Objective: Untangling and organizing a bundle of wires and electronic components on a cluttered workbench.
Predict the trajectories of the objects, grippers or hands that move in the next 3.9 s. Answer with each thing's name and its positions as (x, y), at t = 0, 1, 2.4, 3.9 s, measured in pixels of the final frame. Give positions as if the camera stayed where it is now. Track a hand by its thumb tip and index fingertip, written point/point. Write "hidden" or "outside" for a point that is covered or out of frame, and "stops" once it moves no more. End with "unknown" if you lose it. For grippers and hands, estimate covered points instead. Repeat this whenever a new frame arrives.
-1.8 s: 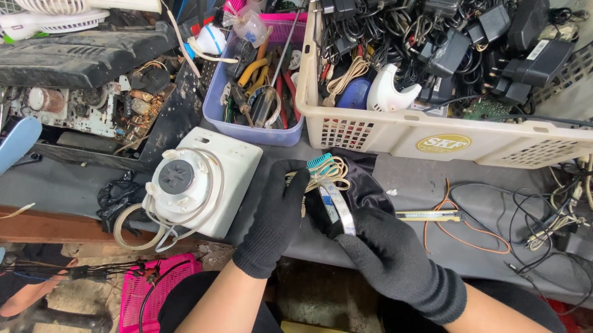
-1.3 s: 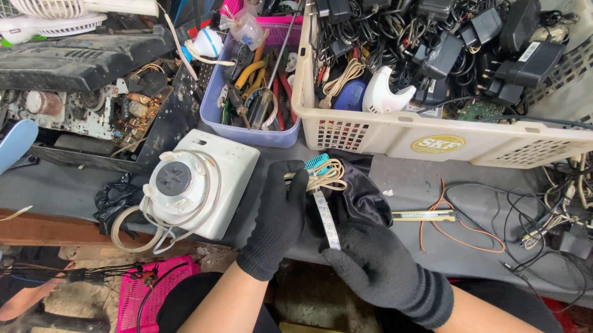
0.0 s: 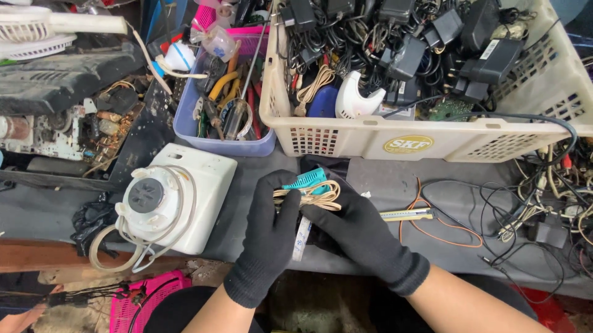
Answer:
coiled beige cable with teal adapter: (310, 191) (414, 173) (450, 122) (436, 101)
white and blue tape roll: (302, 238) (407, 239) (416, 183) (448, 149)
left hand: (292, 193)/(293, 181) (428, 198)/(421, 137) (442, 136)/(437, 112) (439, 115)/(439, 107)
right hand: (306, 206)/(303, 193) (403, 173)/(399, 200) (429, 149)/(416, 162) (441, 165)/(432, 176)

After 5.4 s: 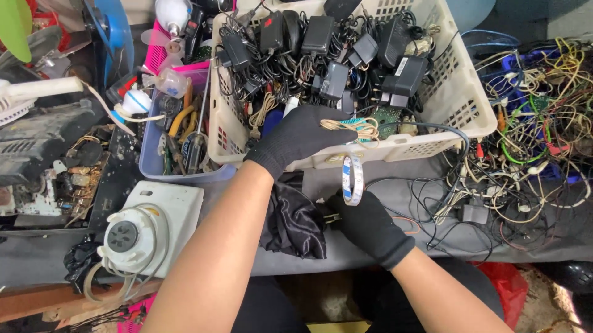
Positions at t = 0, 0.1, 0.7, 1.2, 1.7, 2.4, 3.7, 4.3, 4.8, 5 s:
coiled beige cable with teal adapter: (352, 128) (351, 128) (351, 129) (349, 129) (347, 128) (349, 127) (349, 119) (347, 109) stops
pale yellow utility knife: (332, 218) (331, 217) (344, 223) (411, 166) (362, 143) (391, 152) (389, 179) stops
left hand: (353, 137)/(346, 116) (354, 134)/(347, 114) (351, 145)/(349, 119) (348, 137)/(346, 117) (350, 137)/(345, 116) (352, 135)/(347, 115) (351, 129)/(345, 103) (347, 129)/(349, 84) (344, 117)/(343, 105) (341, 116)/(341, 104)
right hand: (328, 222)/(328, 202) (333, 221)/(333, 204) (359, 237)/(338, 224) (422, 181)/(414, 160) (380, 148)/(377, 147) (410, 157)/(403, 151) (383, 144)/(398, 95) (363, 115)/(353, 92) (352, 115)/(344, 91) (346, 121)/(344, 99)

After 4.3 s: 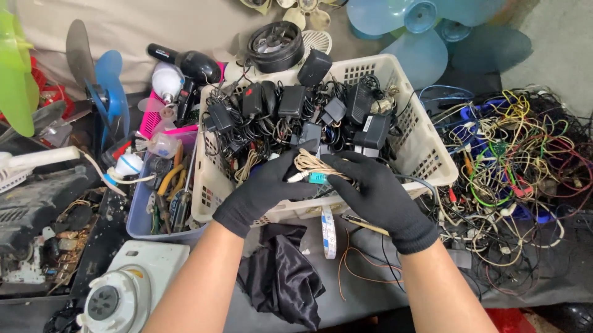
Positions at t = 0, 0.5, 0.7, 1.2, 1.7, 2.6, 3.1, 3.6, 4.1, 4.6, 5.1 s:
coiled beige cable with teal adapter: (315, 169) (315, 170) (315, 172) (317, 166) (344, 140) (311, 163) (248, 191) (248, 198) (253, 196) stops
left hand: (317, 187)/(318, 145) (314, 175)/(315, 163) (311, 174)/(313, 162) (320, 181)/(316, 157) (296, 156)/(294, 149) (214, 169)/(196, 161) (208, 168)/(195, 171) (214, 164)/(194, 164) (213, 165)/(196, 163) (214, 166)/(193, 141) (200, 176)/(192, 156)
right hand: (328, 175)/(318, 154) (317, 176)/(310, 155) (313, 182)/(311, 161) (311, 182)/(315, 148) (348, 141)/(357, 131) (312, 177)/(319, 155) (250, 198)/(245, 182) (262, 201)/(247, 192) (249, 182)/(245, 173) (377, 201)/(376, 184) (398, 213)/(391, 222)

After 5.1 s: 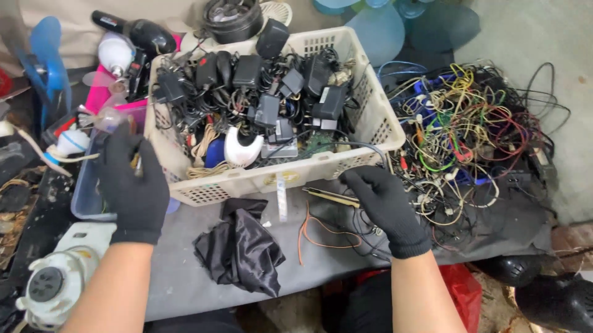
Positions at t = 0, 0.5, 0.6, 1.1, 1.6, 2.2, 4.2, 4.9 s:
long beige cable with orange plug: hidden hidden hidden (411, 157) (419, 144) (430, 138) (412, 139) (440, 165)
left hand: (140, 143)/(128, 122) (342, 208)/(347, 200) (335, 207)/(338, 195) (340, 206)/(339, 187) (337, 204)/(337, 188) (440, 156)/(419, 137) (402, 77)/(409, 92) (437, 175)/(435, 166)
right hand: (348, 175)/(342, 185) (338, 215)/(329, 197) (341, 194)/(333, 179) (423, 166)/(423, 149) (421, 159)/(417, 159) (436, 155)/(430, 153) (436, 147)/(435, 132) (464, 145)/(466, 127)

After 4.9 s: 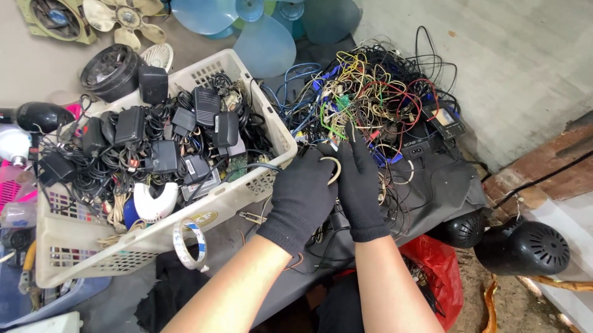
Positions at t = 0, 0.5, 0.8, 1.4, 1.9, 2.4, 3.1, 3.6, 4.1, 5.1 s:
long beige cable with orange plug: (334, 169) (319, 173) (314, 172) (299, 199) (286, 210) (271, 237) (302, 189) (328, 167) (316, 211) (304, 196)
left hand: (335, 179)/(330, 171) (331, 170)/(327, 168) (319, 174)/(314, 175) (280, 223)/(284, 222) (267, 245)/(281, 214) (265, 288)/(268, 281) (314, 198)/(301, 188) (335, 171)/(329, 171) (307, 243)/(308, 235) (308, 198)/(300, 204)
right hand: (345, 144)/(347, 125) (327, 151)/(326, 132) (338, 147)/(334, 132) (352, 147)/(351, 133) (333, 149)/(333, 138) (345, 142)/(340, 139) (334, 143)/(334, 143) (342, 142)/(342, 141) (346, 140)/(341, 144) (334, 143)/(334, 147)

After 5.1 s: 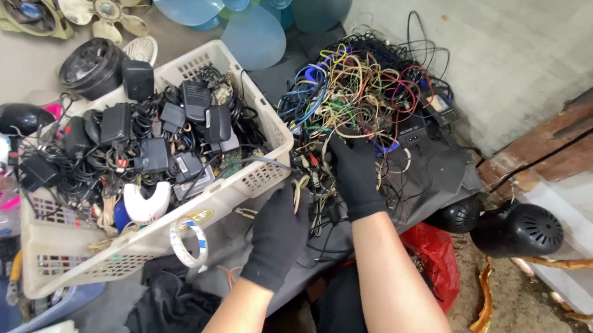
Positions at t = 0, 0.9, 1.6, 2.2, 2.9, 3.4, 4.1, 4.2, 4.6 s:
long beige cable with orange plug: (300, 190) (320, 192) (275, 260) (248, 251) (319, 157) (322, 170) (314, 221) (320, 249) (252, 237)
left hand: (305, 192)/(297, 198) (332, 208)/(322, 199) (260, 301)/(255, 291) (240, 277)/(235, 267) (330, 150)/(323, 149) (332, 163)/(327, 173) (315, 237)/(300, 250) (311, 253)/(289, 270) (261, 228)/(254, 231)
right hand: (329, 134)/(329, 138) (336, 131)/(335, 134) (335, 128)/(330, 130) (332, 131)/(338, 119) (337, 129)/(342, 120) (337, 120)/(345, 114) (340, 109)/(349, 100) (338, 111)/(348, 101) (331, 117)/(340, 100)

